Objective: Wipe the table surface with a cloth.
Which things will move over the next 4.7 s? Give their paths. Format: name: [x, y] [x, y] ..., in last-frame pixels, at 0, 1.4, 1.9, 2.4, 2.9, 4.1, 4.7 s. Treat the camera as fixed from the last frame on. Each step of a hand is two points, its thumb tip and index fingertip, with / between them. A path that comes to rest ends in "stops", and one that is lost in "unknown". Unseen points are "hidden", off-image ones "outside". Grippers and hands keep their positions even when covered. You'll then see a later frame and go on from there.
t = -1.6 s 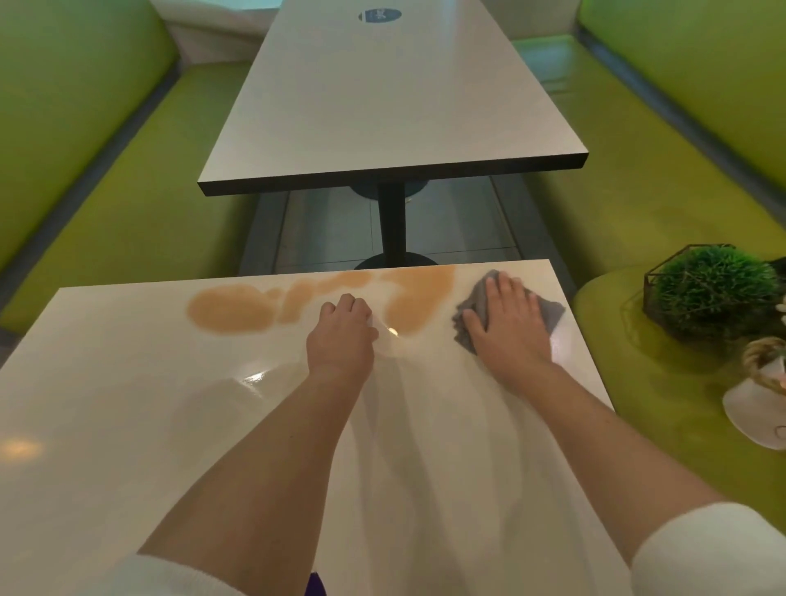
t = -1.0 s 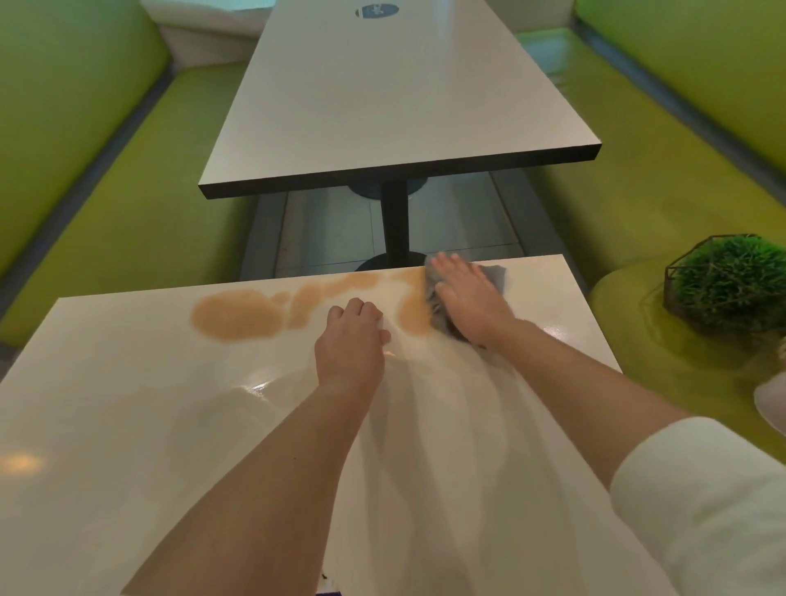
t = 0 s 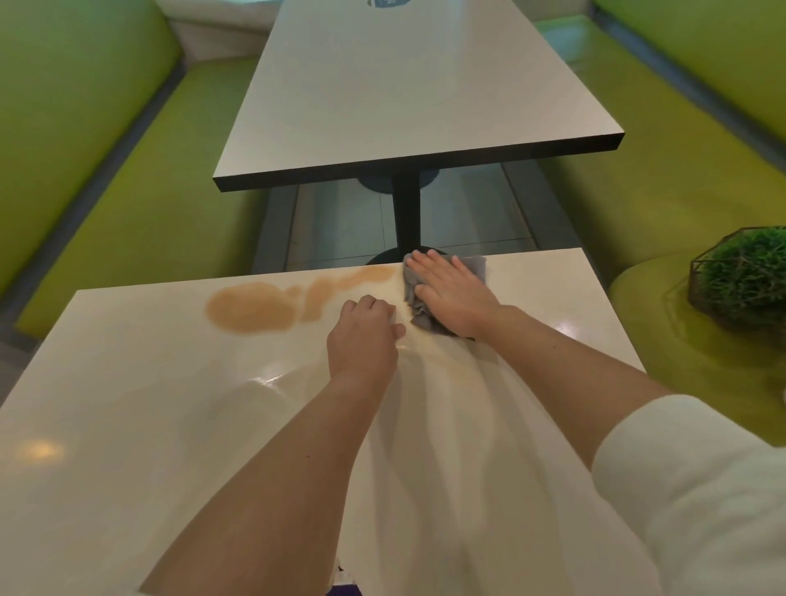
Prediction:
gray folded cloth: [445, 292] [488, 278] [492, 285] [458, 304] [434, 325] [375, 324] [362, 314]
left hand: [397, 314]/[387, 302] [383, 313]/[389, 303] [382, 314]/[388, 303] [373, 328]/[387, 299] [270, 337]/[267, 325] [252, 357]/[219, 346] [251, 358]/[214, 345]
right hand: [419, 284]/[409, 255] [466, 243]/[459, 261] [461, 272]/[463, 248] [426, 296]/[434, 263] [399, 319]/[408, 284] [349, 316]/[348, 285] [330, 307]/[341, 275]

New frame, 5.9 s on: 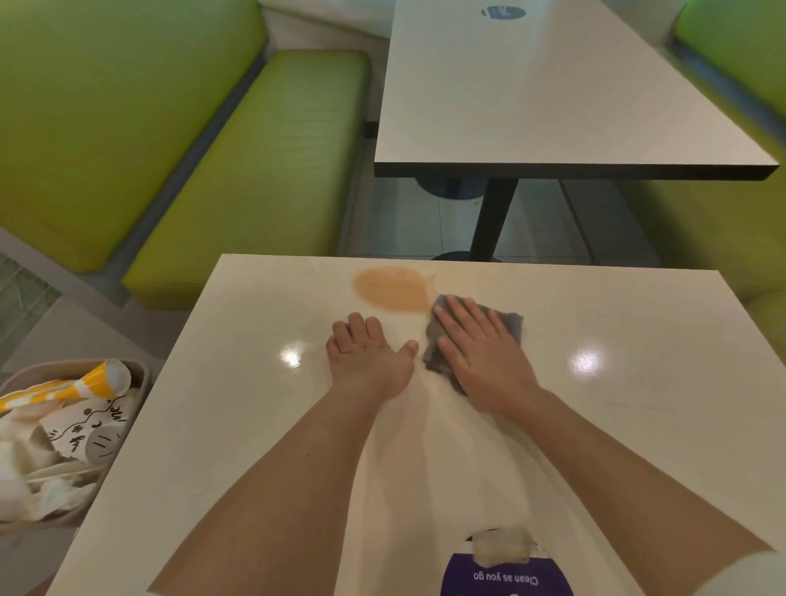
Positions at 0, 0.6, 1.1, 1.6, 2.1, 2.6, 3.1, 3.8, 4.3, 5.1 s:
gray folded cloth: [474, 340] [493, 317] [478, 314] [468, 300] [432, 288] [393, 286] [383, 313] [413, 292] [438, 311] [636, 393]
left hand: [410, 336]/[366, 320] [394, 332]/[368, 318] [347, 311]/[336, 287] [347, 313]/[323, 282] [348, 312]/[322, 282] [349, 311]/[322, 281] [345, 310]/[322, 281] [304, 301]/[318, 281] [321, 306]/[320, 286] [477, 343]/[464, 371]
right hand: [445, 338]/[439, 303] [464, 311]/[466, 281] [445, 309]/[454, 277] [439, 290]/[447, 262] [405, 282]/[407, 258] [371, 286]/[356, 260] [366, 322]/[342, 293] [377, 296]/[383, 263] [401, 308]/[417, 275] [602, 388]/[602, 346]

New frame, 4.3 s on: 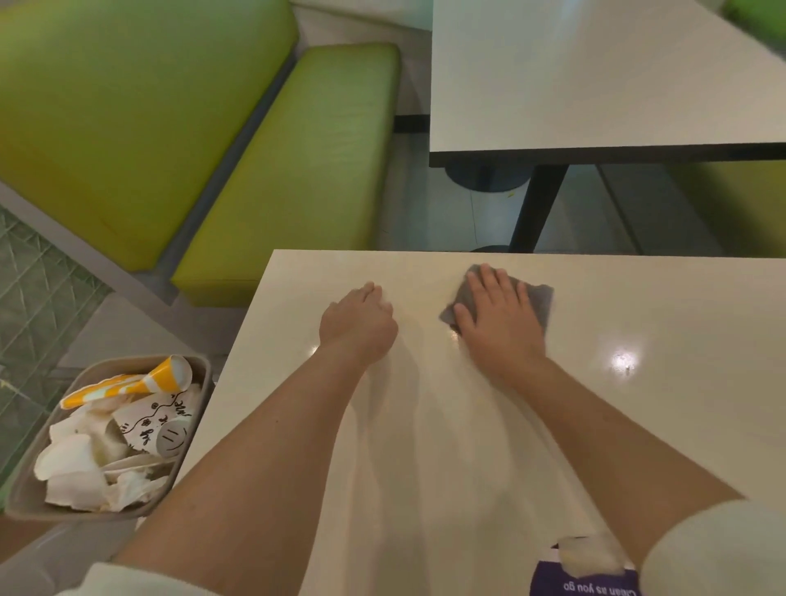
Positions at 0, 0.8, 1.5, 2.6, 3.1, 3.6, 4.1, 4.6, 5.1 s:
gray folded cloth: [499, 306] [731, 394] outside [733, 376] [745, 375] [778, 345] [673, 286] [690, 287] outside
left hand: [379, 301]/[375, 280] [554, 339]/[536, 369] [664, 348]/[628, 309] [661, 350]/[622, 309] [659, 350]/[620, 309] [662, 352]/[621, 311] [662, 349]/[621, 308] [659, 350]/[620, 309] [654, 348]/[620, 309]
right hand: [461, 302]/[475, 268] [694, 388]/[688, 342] [764, 343]/[768, 305] [785, 320]/[761, 298] outside [778, 354]/[745, 320] [651, 286]/[636, 258] [668, 282]/[655, 253] [781, 295]/[770, 265]

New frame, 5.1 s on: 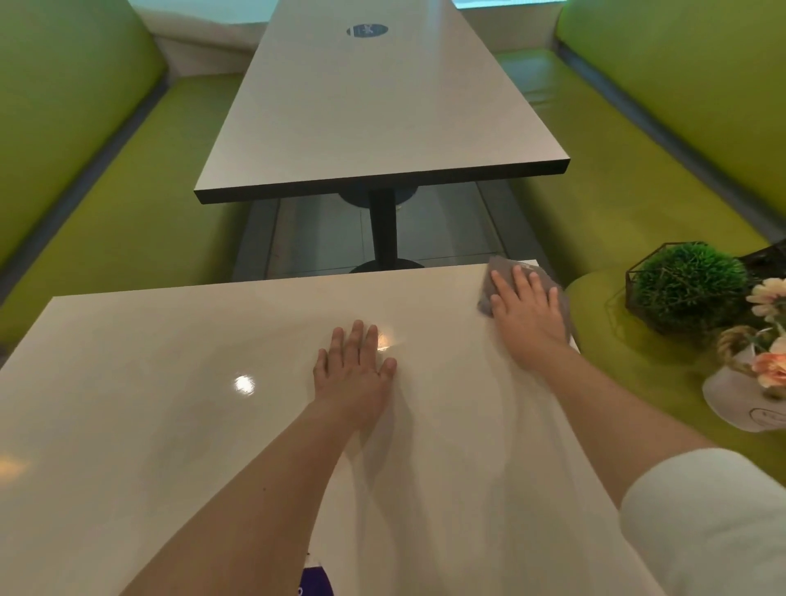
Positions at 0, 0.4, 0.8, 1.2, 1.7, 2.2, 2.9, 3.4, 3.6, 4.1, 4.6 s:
gray folded cloth: [524, 300] [394, 357] [547, 354] [399, 407] [526, 410] [558, 471] [456, 584] outside outside outside outside
left hand: [387, 355]/[369, 322] [327, 375]/[327, 346] [306, 448]/[312, 413] [312, 464]/[308, 420] [311, 466]/[309, 422] [301, 474]/[307, 430] outside/[264, 582] outside/[265, 577] outside/[270, 578] outside outside
right hand: [498, 295]/[497, 269] [363, 368]/[356, 337] [518, 356]/[515, 322] [365, 422]/[360, 383] [488, 415]/[490, 375] [526, 492]/[513, 431] outside/[404, 554] outside/[434, 591] outside outside outside

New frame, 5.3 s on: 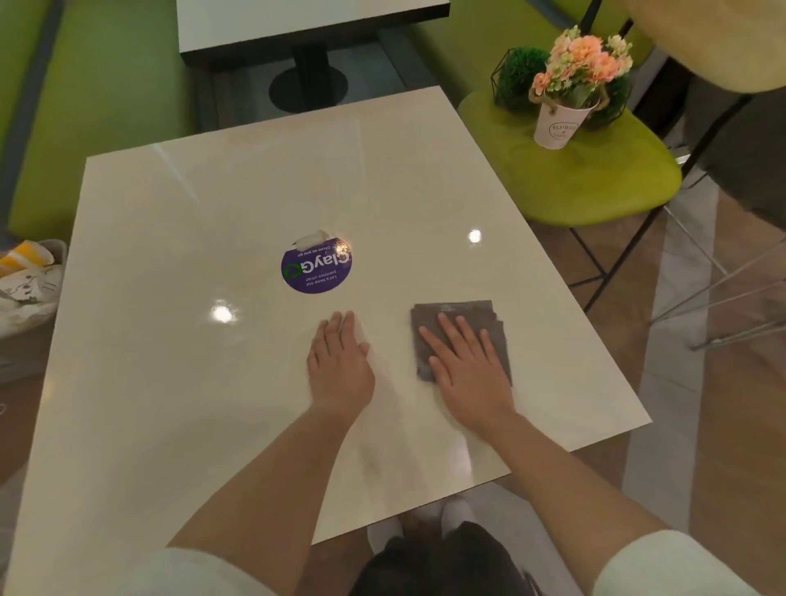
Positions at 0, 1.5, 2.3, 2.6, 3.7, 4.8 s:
gray folded cloth: [461, 343] [575, 413] [436, 451] [429, 439] [312, 410] [341, 338]
left hand: [358, 342]/[342, 313] [404, 436]/[372, 404] [254, 461]/[271, 427] [201, 464]/[200, 428] [215, 439]/[194, 403] [214, 351]/[189, 327]
right hand: [439, 358]/[428, 327] [551, 434]/[540, 394] [411, 477]/[405, 433] [393, 457]/[405, 415] [282, 434]/[284, 398] [308, 355]/[318, 328]

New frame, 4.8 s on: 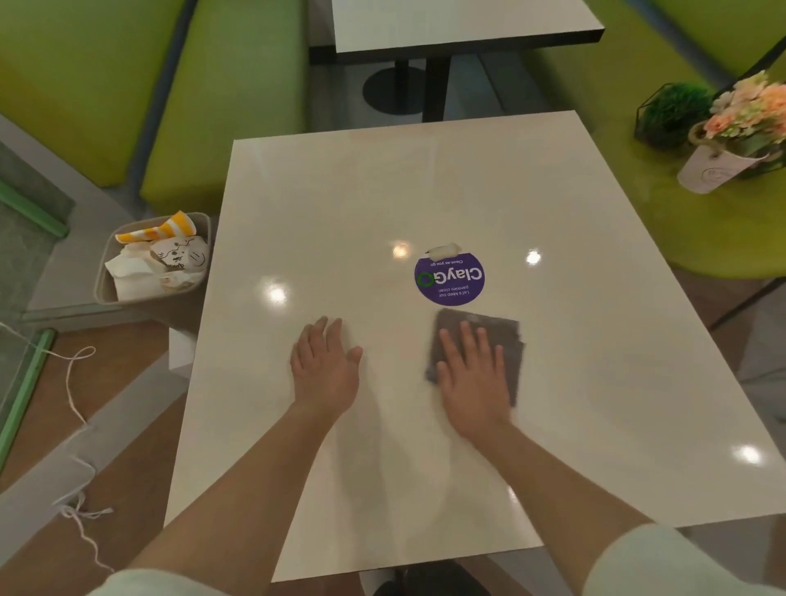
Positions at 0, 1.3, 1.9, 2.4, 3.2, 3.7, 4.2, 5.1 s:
gray folded cloth: [475, 355] [518, 295] [507, 286] [386, 261] [405, 208] [407, 193] [472, 174] [446, 149]
left hand: [353, 345]/[330, 318] [356, 326]/[342, 307] [347, 259]/[336, 234] [331, 233]/[334, 219] [337, 226]/[331, 206] [335, 218]/[331, 212] [342, 192]/[326, 168] [342, 196]/[331, 176]
right hand: [444, 366]/[447, 339] [488, 295]/[495, 276] [477, 289]/[484, 268] [357, 273]/[360, 257] [381, 214]/[382, 197] [383, 191]/[388, 175] [450, 178]/[450, 159] [423, 148]/[430, 131]

